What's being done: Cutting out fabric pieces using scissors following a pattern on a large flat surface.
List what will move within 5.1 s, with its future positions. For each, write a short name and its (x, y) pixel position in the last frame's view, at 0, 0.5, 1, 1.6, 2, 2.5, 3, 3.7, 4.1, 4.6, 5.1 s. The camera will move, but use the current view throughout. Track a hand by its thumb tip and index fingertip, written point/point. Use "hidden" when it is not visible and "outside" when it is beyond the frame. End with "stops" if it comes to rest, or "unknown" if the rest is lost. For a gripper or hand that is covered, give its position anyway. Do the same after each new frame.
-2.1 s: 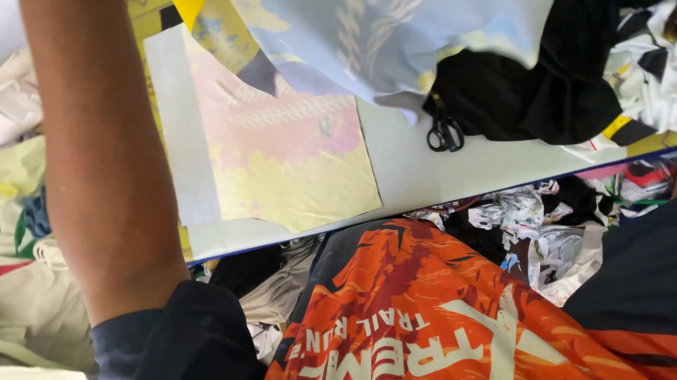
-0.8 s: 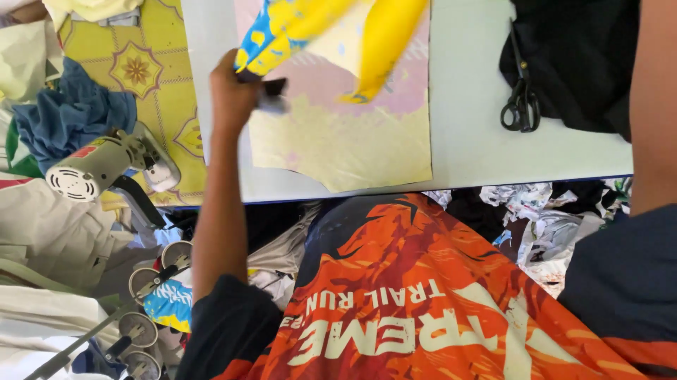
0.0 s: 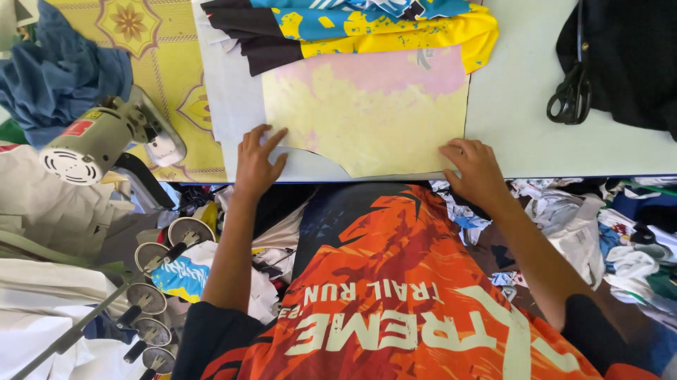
black tailor scissors: (574, 79) (574, 79) (574, 79) (577, 78) (572, 89) (482, 166) (469, 142) (467, 138) (469, 121) (469, 113) (471, 108)
pale pink and yellow pattern piece: (365, 111) (368, 101) (413, 51) outside outside (380, 13) stops
folded black fabric panel: hidden hidden outside outside (284, 50) (275, 63) stops
blue and yellow printed fabric pieces: (354, 30) (354, 30) (354, 30) (442, 65) (345, 182) hidden hidden hidden hidden hidden hidden
left hand: (283, 155)/(285, 133) (276, 128)/(280, 119) outside (395, 55)/(397, 22) (352, 126)/(338, 97) (384, 121)/(379, 95) (417, 116)/(415, 87) stops
right hand: (446, 172)/(440, 151) (459, 151)/(457, 146) outside (564, 115)/(581, 101) (556, 119)/(560, 126) (470, 190)/(478, 198) (449, 164)/(458, 178) (451, 163)/(459, 179) (448, 141)/(459, 161) (449, 133)/(459, 154) (447, 124)/(459, 145)

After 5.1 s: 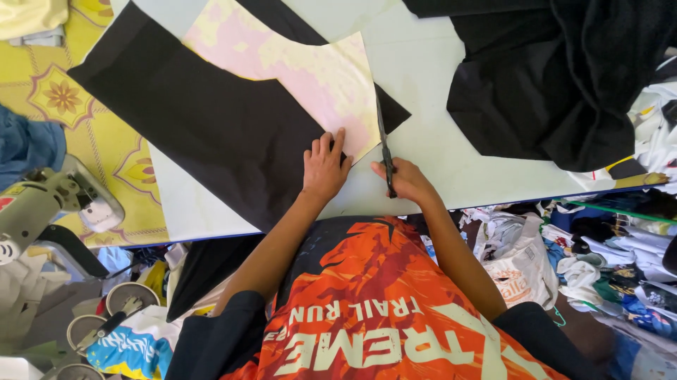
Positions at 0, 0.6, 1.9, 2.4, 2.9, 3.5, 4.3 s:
black tailor scissors: (385, 148) (386, 146) (440, 159) (397, 133) (380, 123) (363, 121) (341, 111)
pale pink and yellow pattern piece: (304, 69) (304, 69) (305, 95) (294, 75) stops
folded black fabric panel: (206, 121) (206, 121) (204, 95) (197, 82) stops
left hand: (350, 160)/(342, 132) (350, 160)/(342, 132) (254, 106)/(233, 72) (344, 148)/(341, 125) (339, 148)/(342, 125) (338, 150)/(342, 126) (280, 144)/(284, 124)
right hand: (366, 163)/(383, 181) (371, 161)/(385, 179) (426, 175)/(432, 194) (398, 155)/(419, 158) (380, 149)/(406, 143) (356, 153)/(384, 146) (332, 135)/(357, 142)

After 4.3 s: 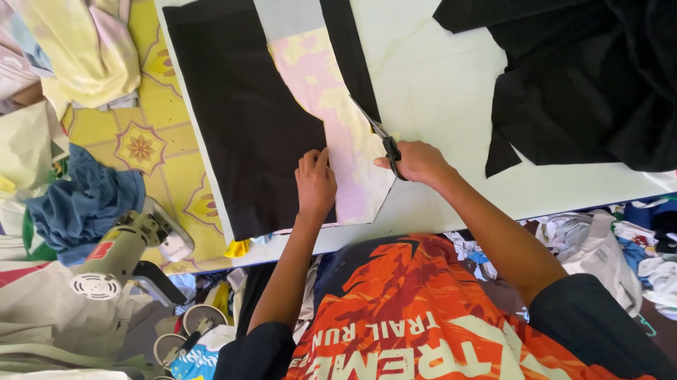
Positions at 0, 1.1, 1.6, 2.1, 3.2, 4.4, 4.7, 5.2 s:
black tailor scissors: (382, 137) (362, 122) (350, 103) (346, 91) (334, 62) (381, 82) (441, 106) (458, 180)
long black fabric strip: hidden hidden hidden hidden hidden (389, 49) (452, 82) (472, 113)
left hand: (324, 171)/(326, 152) (312, 167)/(321, 150) (311, 167)/(320, 149) (309, 169)/(320, 151) (307, 169)/(319, 150) (330, 163)/(321, 135) (343, 148)/(329, 119) (392, 167)/(390, 148)
right hand: (375, 162)/(400, 164) (342, 137)/(369, 149) (332, 125)/(359, 135) (324, 112)/(353, 127) (308, 79)/(343, 100) (363, 79)/(376, 104) (425, 111)/(438, 133) (444, 199)/(455, 212)

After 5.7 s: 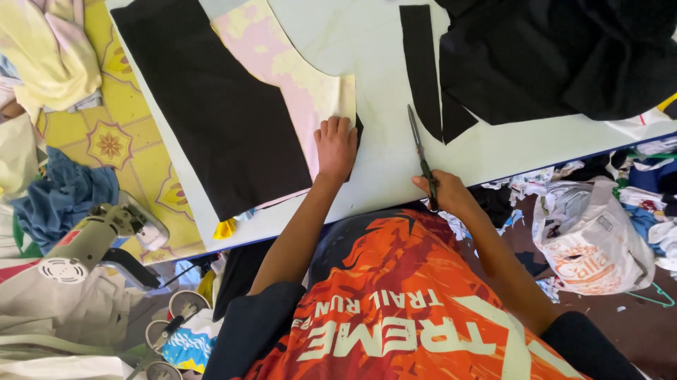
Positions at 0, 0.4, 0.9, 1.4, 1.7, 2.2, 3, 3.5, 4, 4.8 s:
black tailor scissors: (422, 160) (424, 161) (437, 162) (432, 163) (415, 171) (408, 178) (378, 162) (377, 163) (369, 145) (385, 117)
pale pink and yellow pattern piece: (298, 79) (292, 76) (285, 84) stops
left hand: (353, 131)/(348, 124) (318, 126)/(319, 123) (372, 123)/(371, 100) (389, 147)/(390, 136) (351, 139)/(349, 142) (354, 139)/(355, 140) (351, 137)/(353, 139) (351, 141)/(347, 128) (351, 142)/(346, 127) (362, 148)/(364, 132)
right hand: (412, 181)/(427, 196) (416, 180)/(429, 196) (427, 184)/(442, 200) (426, 187)/(439, 199) (411, 194)/(424, 208) (408, 196)/(417, 211) (389, 166)/(385, 192) (380, 169)/(384, 192) (366, 149)/(375, 171) (384, 151)/(398, 148)

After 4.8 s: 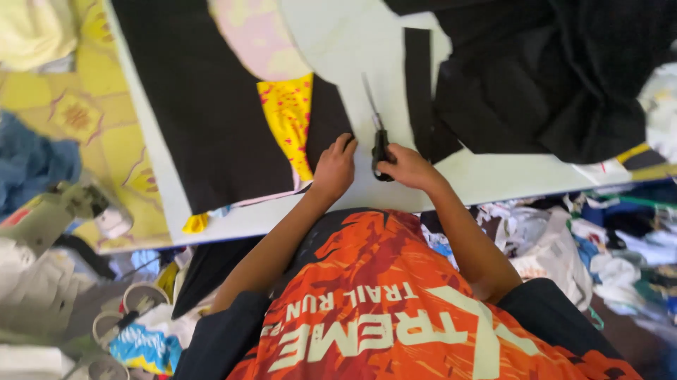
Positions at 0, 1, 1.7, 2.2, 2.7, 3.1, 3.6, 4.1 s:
black tailor scissors: (379, 132) (537, 117) stops
pale pink and yellow pattern piece: (277, 76) (275, 76) (239, 64) (245, 63) (248, 63) (242, 61) (261, 63) (239, 63)
folded black fabric panel: (206, 111) (202, 95) (186, 109) (188, 111) (193, 112) (195, 113) (252, 144) (259, 145)
blue and yellow printed fabric pieces: (197, 223) hidden (246, 221) (238, 244) (240, 244) (248, 239) (356, 218) (370, 190)
long black fabric strip: (419, 90) (419, 90) (410, 84) (401, 151) (403, 174) (448, 202) hidden hidden
triangular black fabric offcut: (444, 142) (444, 142) (444, 142) (444, 142) (429, 155) (474, 184) hidden hidden
left hand: (351, 157)/(355, 142) (233, 132)/(211, 113) (223, 142)/(200, 132) (230, 153)/(205, 139) (236, 155)/(214, 139) (237, 151)/(211, 134) (285, 153)/(260, 139) (258, 147)/(231, 130)
right hand: (373, 165)/(387, 163) (515, 135)/(533, 130) (387, 152)/(399, 133) (396, 178)/(409, 176) (413, 180)/(419, 165) (458, 202)/(466, 189) (351, 138)/(359, 115) (305, 110)/(315, 76)

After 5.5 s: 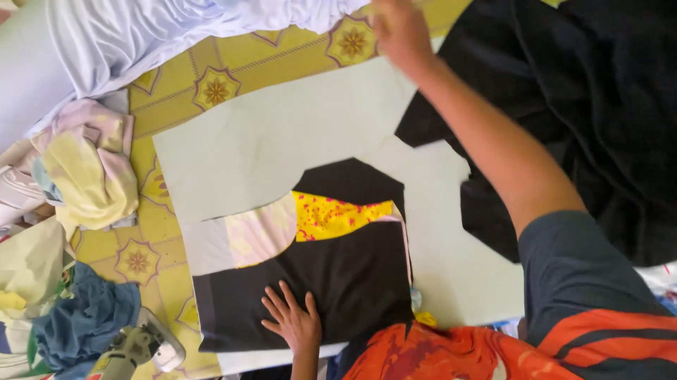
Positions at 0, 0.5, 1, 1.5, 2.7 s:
small black fabric scrap: hidden hidden (359, 38) (354, 44) (397, 76)
left hand: (309, 295)/(280, 283) (300, 283)/(268, 272) (323, 146)/(310, 122) (337, 94)/(345, 78) (422, 51)/(420, 47)

